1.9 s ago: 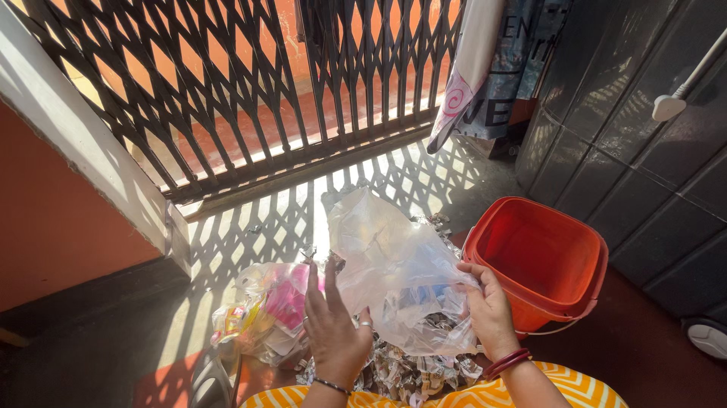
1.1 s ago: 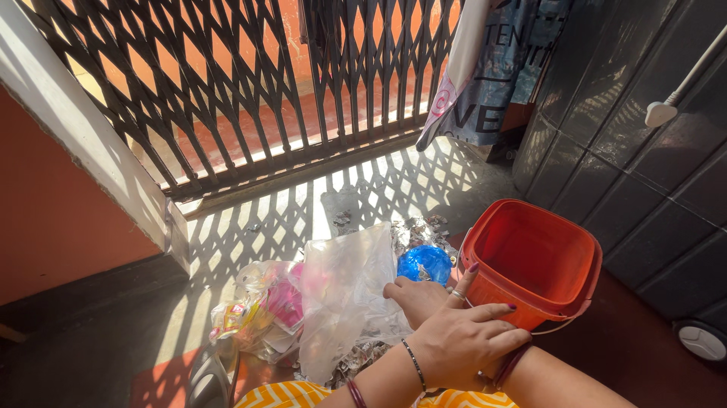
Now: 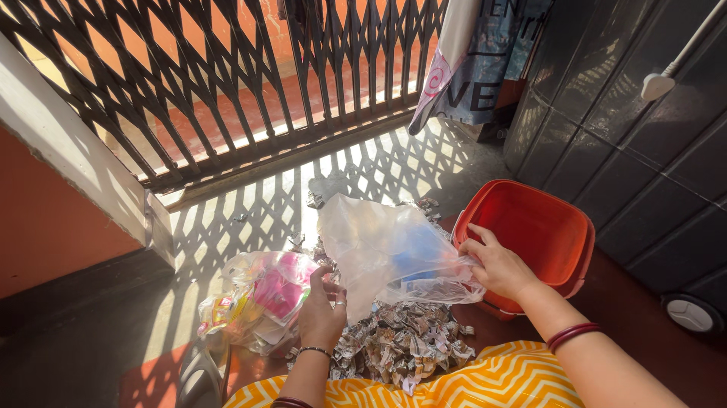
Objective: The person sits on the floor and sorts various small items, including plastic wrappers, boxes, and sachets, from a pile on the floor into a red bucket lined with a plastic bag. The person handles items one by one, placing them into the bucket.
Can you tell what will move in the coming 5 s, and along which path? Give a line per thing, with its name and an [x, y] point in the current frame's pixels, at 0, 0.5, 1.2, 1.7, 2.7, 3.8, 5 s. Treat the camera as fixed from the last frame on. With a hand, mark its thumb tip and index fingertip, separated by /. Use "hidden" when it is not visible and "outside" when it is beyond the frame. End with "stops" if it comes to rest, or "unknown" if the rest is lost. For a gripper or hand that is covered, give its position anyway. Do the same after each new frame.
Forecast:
translucent plastic liner bag: [392, 255] [389, 263] [385, 257] [384, 256] [387, 265] [406, 265] [526, 256]
red bucket: [526, 244] [522, 242] [519, 242] [520, 241] [507, 249] [483, 259] [483, 259]
left hand: [341, 293]/[328, 270] [347, 298]/[361, 291] [352, 291]/[347, 267] [348, 290]/[349, 269] [341, 282]/[343, 266] [377, 268]/[361, 252] [444, 228]/[452, 226]
right hand: [472, 267]/[463, 252] [467, 272]/[455, 262] [459, 267]/[453, 258] [461, 266]/[450, 255] [458, 284]/[452, 277] [489, 228]/[479, 222] [611, 213]/[594, 212]

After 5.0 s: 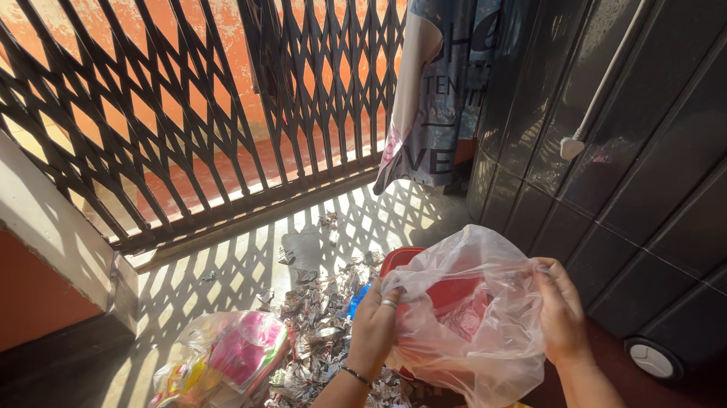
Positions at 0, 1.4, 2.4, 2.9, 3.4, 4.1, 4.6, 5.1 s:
translucent plastic liner bag: [471, 312] [431, 320] [434, 297] [436, 298] [444, 305] [432, 305] [446, 308] [435, 319]
left hand: [394, 287]/[403, 284] [411, 334]/[399, 343] [440, 360]/[432, 330] [421, 347]/[423, 341] [434, 354]/[425, 354] [392, 346]/[395, 311] [407, 343]/[404, 320] [398, 339]/[397, 283]
right hand: [542, 267]/[529, 266] [431, 305]/[426, 300] [507, 304]/[492, 285] [487, 307]/[498, 277] [497, 355]/[489, 353] [468, 339]/[473, 335] [459, 380]/[453, 358] [459, 310]/[470, 278]

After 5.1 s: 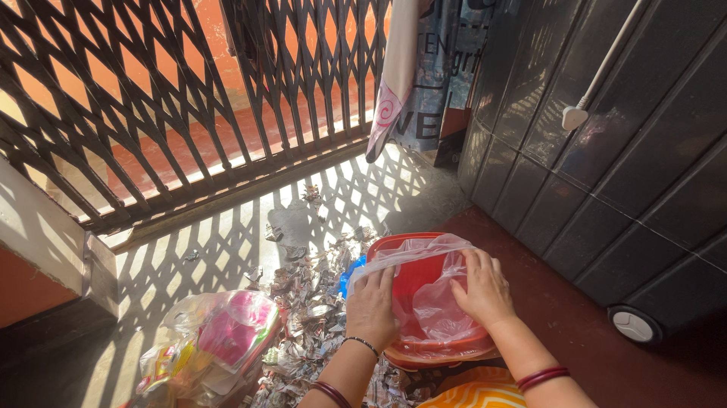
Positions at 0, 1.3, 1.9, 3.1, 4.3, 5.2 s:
left hand: [392, 315]/[391, 259] [404, 280]/[392, 243] [394, 263]/[393, 233] [393, 265]/[372, 245] [397, 309]/[371, 282] [432, 363]/[377, 301]
right hand: [453, 284]/[465, 252] [445, 254]/[457, 234] [435, 262]/[433, 225] [436, 247]/[454, 221] [461, 302]/[485, 278] [463, 347]/[490, 307]

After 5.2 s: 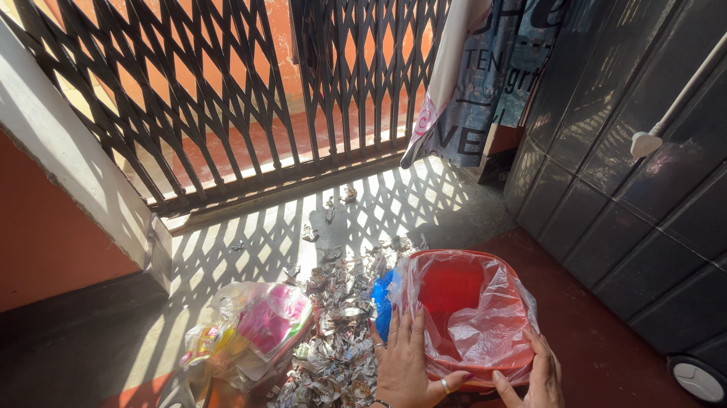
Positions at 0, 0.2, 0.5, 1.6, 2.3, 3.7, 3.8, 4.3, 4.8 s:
translucent plastic liner bag: [468, 317] [466, 320] [467, 318] [474, 279] stops
crumpled newspaper scrap: hidden hidden hidden hidden outside [409, 348] [411, 346] [395, 339] hidden
left hand: [465, 382]/[413, 311] [458, 378]/[415, 312] [454, 381]/[447, 361] [358, 388]/[362, 344] outside/[375, 399] [399, 353]/[404, 331] [402, 365]/[402, 331] [383, 338]/[384, 334] [280, 318]/[260, 311]
right hand: [497, 373]/[530, 335] [503, 374]/[533, 347] [499, 384]/[522, 372] [498, 353]/[521, 344] outside/[393, 399] [417, 342]/[409, 337] [419, 338]/[413, 332] [394, 345]/[388, 327] [381, 367]/[382, 336]

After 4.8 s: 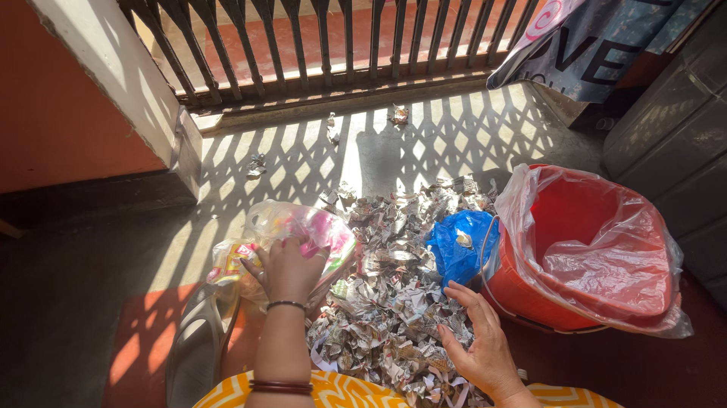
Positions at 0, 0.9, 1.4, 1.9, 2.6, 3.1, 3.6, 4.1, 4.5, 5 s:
clear plastic bag of wrappers: [284, 252] [296, 266] [283, 266] stops
yellow and red food packet: [236, 263] [301, 267] [374, 225] [400, 268] [441, 311] [454, 300] [455, 286] [580, 223] [568, 232] [567, 237]
left hand: [324, 249]/[301, 237] [404, 328]/[410, 288] [397, 313]/[400, 264] [401, 259]/[390, 235] [414, 283]/[429, 291] [434, 290]/[428, 268] [428, 286]/[439, 266] [441, 296]/[457, 268] [442, 301]/[451, 275] [363, 230]/[358, 201]
right hand: [442, 330]/[448, 294] [329, 301]/[317, 267] [401, 263]/[392, 243] [431, 334]/[424, 308] [431, 327]/[436, 279] [468, 318]/[451, 294] [448, 317]/[455, 286] [551, 255]/[578, 212] [541, 235]/[534, 241] [529, 226]/[532, 220]

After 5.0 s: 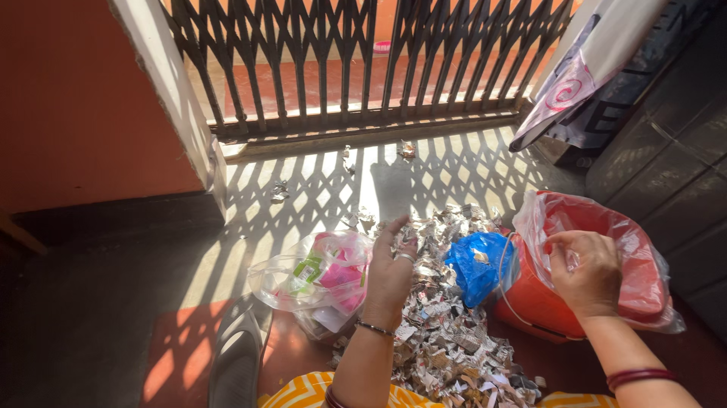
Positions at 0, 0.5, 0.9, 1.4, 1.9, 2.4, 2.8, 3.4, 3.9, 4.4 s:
clear plastic bag of wrappers: [315, 281] [322, 266] [322, 266] [315, 277] stops
pink plastic wrapper: [341, 281] [327, 274] [340, 274] [394, 267] [461, 298] [472, 286] [478, 298] [475, 288] [577, 246] [556, 274]
left hand: [413, 242]/[405, 218] [257, 252]/[259, 235] [268, 247]/[270, 231] [362, 227]/[368, 220] [450, 283]/[460, 268] [445, 290]/[465, 273] [466, 292]/[460, 255] [457, 285]/[454, 281] [484, 309]/[486, 273] [474, 310]/[480, 273]
right hand: [550, 240]/[552, 234] [327, 295]/[318, 277] [350, 292]/[342, 276] [427, 262]/[432, 249] [472, 290]/[477, 271] [482, 287]/[475, 265] [487, 292]/[492, 279] [466, 297]/[470, 276] [592, 257]/[594, 248] [567, 283]/[553, 264]

